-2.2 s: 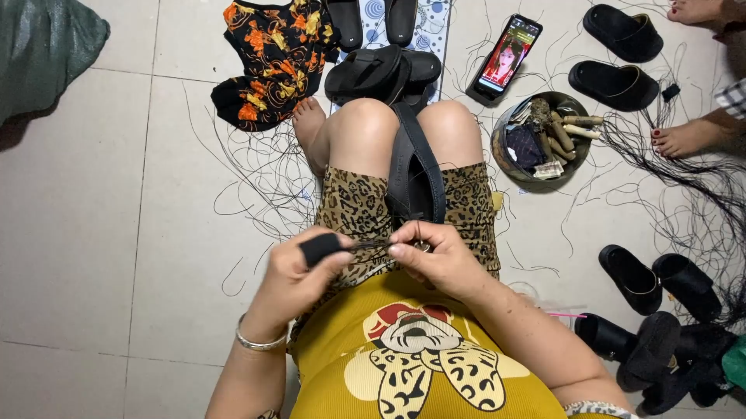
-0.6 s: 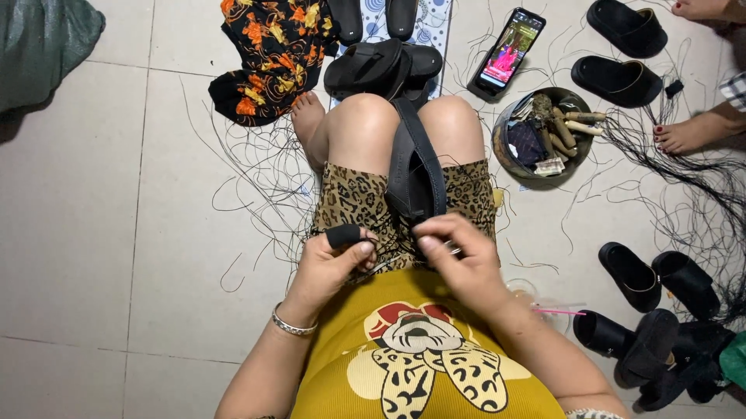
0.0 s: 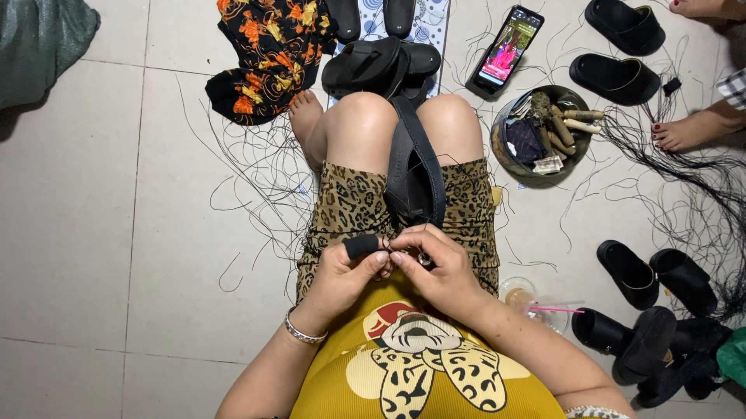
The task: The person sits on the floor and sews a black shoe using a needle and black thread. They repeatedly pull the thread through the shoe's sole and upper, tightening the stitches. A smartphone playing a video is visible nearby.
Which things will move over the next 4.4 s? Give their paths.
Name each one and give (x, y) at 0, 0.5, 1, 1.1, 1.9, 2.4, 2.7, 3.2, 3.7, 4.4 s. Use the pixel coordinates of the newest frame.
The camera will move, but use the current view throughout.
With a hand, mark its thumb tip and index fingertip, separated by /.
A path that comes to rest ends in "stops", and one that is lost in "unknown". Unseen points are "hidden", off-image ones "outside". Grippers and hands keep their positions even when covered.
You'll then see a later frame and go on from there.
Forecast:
black thread: (387, 244) (393, 247) (397, 249) (397, 249) (340, 238) (386, 248) (397, 255) (401, 253) (397, 251) (390, 256)
wooden-handled sewing awl: (424, 258) (423, 263) (431, 256) (432, 255) (444, 245) (438, 255) (433, 260) (444, 255) (435, 261) (425, 270)
left hand: (389, 254)/(392, 247) (388, 251)/(388, 246) (383, 261)/(377, 268) (385, 263)/(375, 273) (264, 234)/(267, 228) (362, 248)/(357, 233) (385, 254)/(387, 254) (390, 262)/(392, 254) (395, 261)/(393, 251) (381, 250)/(382, 246)
right hand: (396, 254)/(394, 245) (397, 251)/(396, 246) (401, 251)/(404, 250) (402, 252)/(405, 250) (422, 251)/(421, 253) (412, 254)/(410, 252) (410, 258)/(410, 256) (419, 250)/(418, 252) (402, 259)/(403, 256) (399, 258)/(397, 256)

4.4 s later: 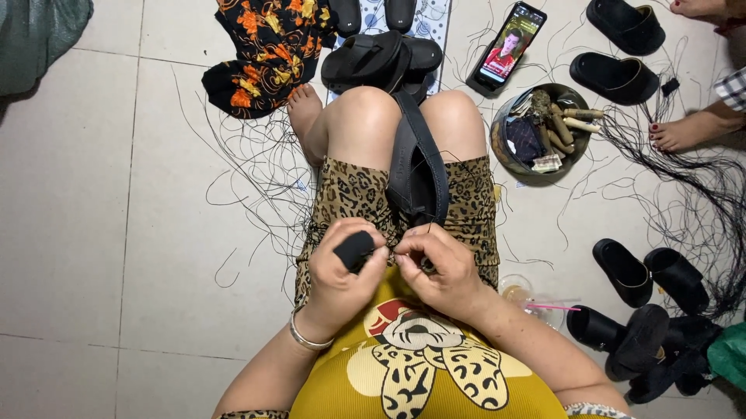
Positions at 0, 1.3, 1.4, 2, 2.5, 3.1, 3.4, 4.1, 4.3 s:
black thread: (392, 250) (366, 236) (364, 234) (396, 251) (384, 248) (386, 253) (389, 253) (395, 250) (407, 248)
wooden-handled sewing awl: (427, 265) (425, 260) (428, 258) (427, 264) (434, 255) (424, 273) (423, 268) (433, 255) (438, 249)
left hand: (383, 245)/(384, 240) (334, 224)/(322, 201) (324, 222)/(309, 198) (393, 254)/(381, 210) (357, 235)/(345, 193) (379, 249)/(366, 208) (387, 256)/(378, 212) (384, 255)/(400, 230) (392, 275)/(399, 245)

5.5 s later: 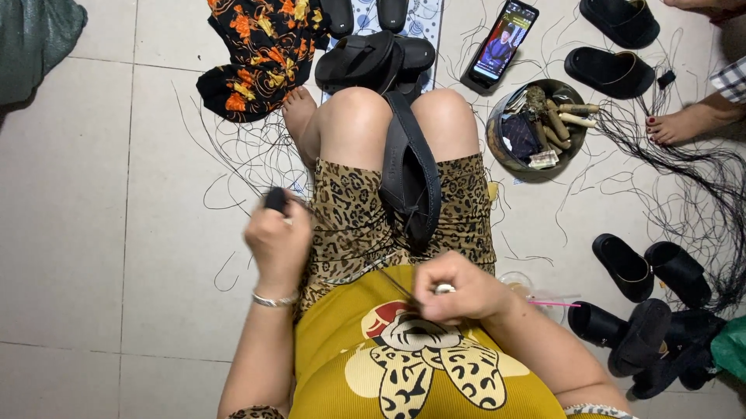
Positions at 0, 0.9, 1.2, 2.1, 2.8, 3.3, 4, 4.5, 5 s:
black thread: (379, 270) (211, 240) (304, 228) (343, 209) (319, 204) (374, 231) (362, 253) (341, 236) (420, 245)
wooden-handled sewing awl: (444, 290) (667, 249) (553, 254) (524, 221) (547, 243) (447, 262) (431, 292) (480, 276) (466, 277)
left hand: (289, 201)/(295, 208) outside (256, 247)/(258, 229) (249, 197)/(242, 197) (204, 226)/(211, 217) (320, 239)/(336, 235) (291, 214)/(322, 223) (236, 225)/(223, 202) (402, 251)/(401, 244)
right hand: (419, 310)/(431, 310) (684, 245)/(694, 227) (569, 221)/(556, 198) (484, 203)/(472, 177) (600, 162)/(577, 176) (430, 224)/(419, 215) (412, 267)/(421, 284) (476, 249)/(481, 266) (452, 252)/(450, 258)

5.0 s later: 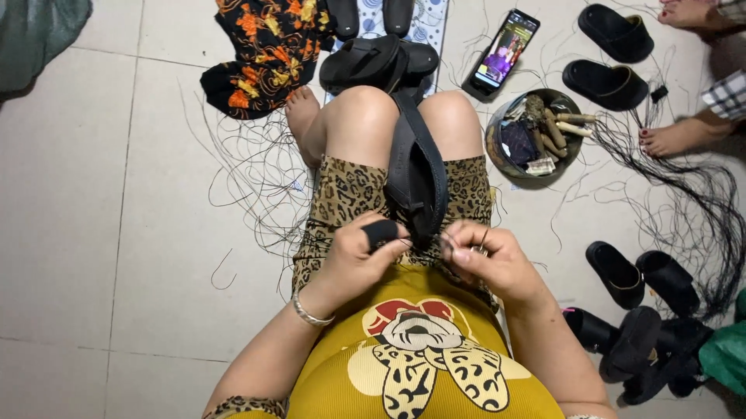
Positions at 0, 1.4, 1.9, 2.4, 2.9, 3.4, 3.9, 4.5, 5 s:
black thread: (424, 242) (404, 242) (406, 244) (418, 246) (409, 243) (367, 240) (333, 240) (343, 269) (264, 239)
wooden-handled sewing awl: (469, 275) (440, 263) (434, 268) (440, 261) (446, 254) (486, 224) (456, 241) (438, 251) (423, 259)
left hand: (406, 247)/(405, 240) (396, 247)/(401, 236) (397, 252)/(410, 226) (405, 271)/(407, 270) (379, 266)/(395, 225) (274, 247)/(272, 214) (262, 247)/(259, 212) (324, 264)/(331, 236) (143, 242)/(126, 228)
right hand: (456, 250)/(453, 256) (410, 250)/(407, 244) (410, 252)/(408, 247) (404, 264)/(413, 267) (429, 240)/(425, 241) (467, 213)/(459, 210) (426, 235)/(421, 230) (362, 258)/(355, 224) (399, 232)/(401, 240)

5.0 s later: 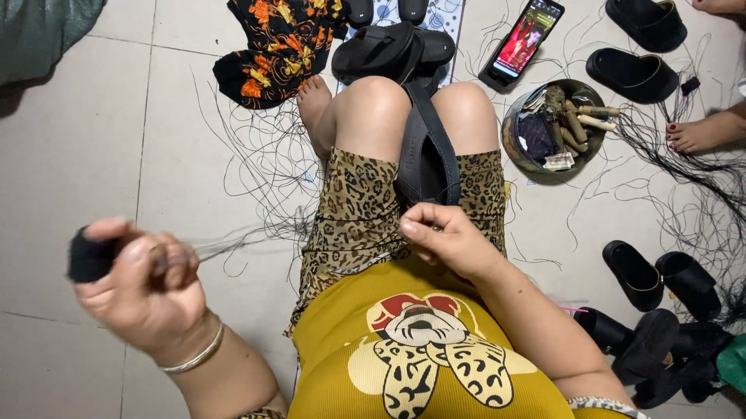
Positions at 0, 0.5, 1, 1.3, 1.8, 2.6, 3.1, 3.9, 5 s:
black thread: (268, 235) (378, 227) (335, 233) (271, 240) (404, 238) (398, 244) (400, 248) (377, 256) (397, 253)
wooden-handled sewing awl: (429, 256) (436, 259) (525, 296) (526, 265) (469, 252) (442, 249) (442, 255) (450, 254) (439, 260)
left hand: (147, 237)/(129, 224) (349, 216)/(346, 204) (215, 198)/(209, 212) (165, 230)/(169, 220) (383, 240)/(385, 235) (398, 257)/(396, 242) (391, 250)/(395, 246) (214, 199)/(222, 205) (386, 248)/(391, 246)
right hand: (405, 228)/(406, 236) (421, 222)/(417, 231) (527, 279)/(509, 284) (545, 237)/(525, 231) (436, 253)/(425, 238) (406, 247)/(401, 242) (409, 247)/(406, 242) (421, 243)/(419, 241) (409, 251)/(406, 250)

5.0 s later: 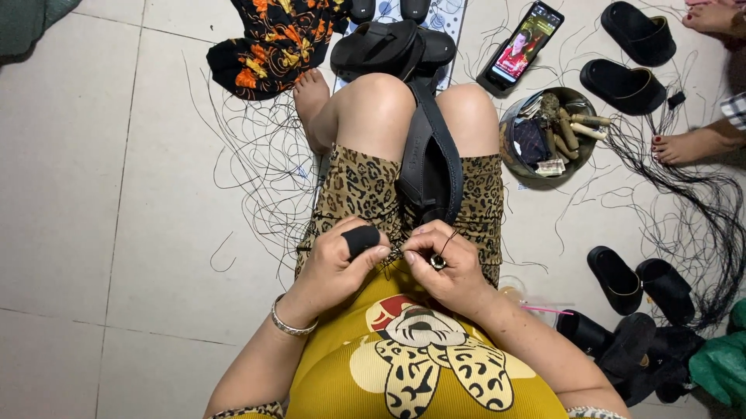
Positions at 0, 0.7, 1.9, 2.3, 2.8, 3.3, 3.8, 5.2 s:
black thread: (395, 253) (361, 246) (390, 238) (385, 234) (352, 213) (374, 216) (355, 192) (447, 209)
wooden-handled sewing awl: (437, 261) (452, 251) (443, 255) (445, 252) (444, 260) (505, 234) (501, 239) (527, 240)
left hand: (385, 247)/(390, 245) (175, 193)/(181, 199) (356, 234)/(359, 229) (332, 218)/(337, 221) (276, 201)/(288, 204) (273, 237)/(267, 234) (231, 205)/(216, 191) (389, 228)/(390, 226)
right hand: (407, 251)/(405, 250) (426, 245)/(424, 243) (414, 249)/(413, 250) (417, 246)/(414, 250) (439, 227)/(430, 226) (516, 195)/(507, 193) (517, 194)/(510, 192) (537, 199)/(541, 187)

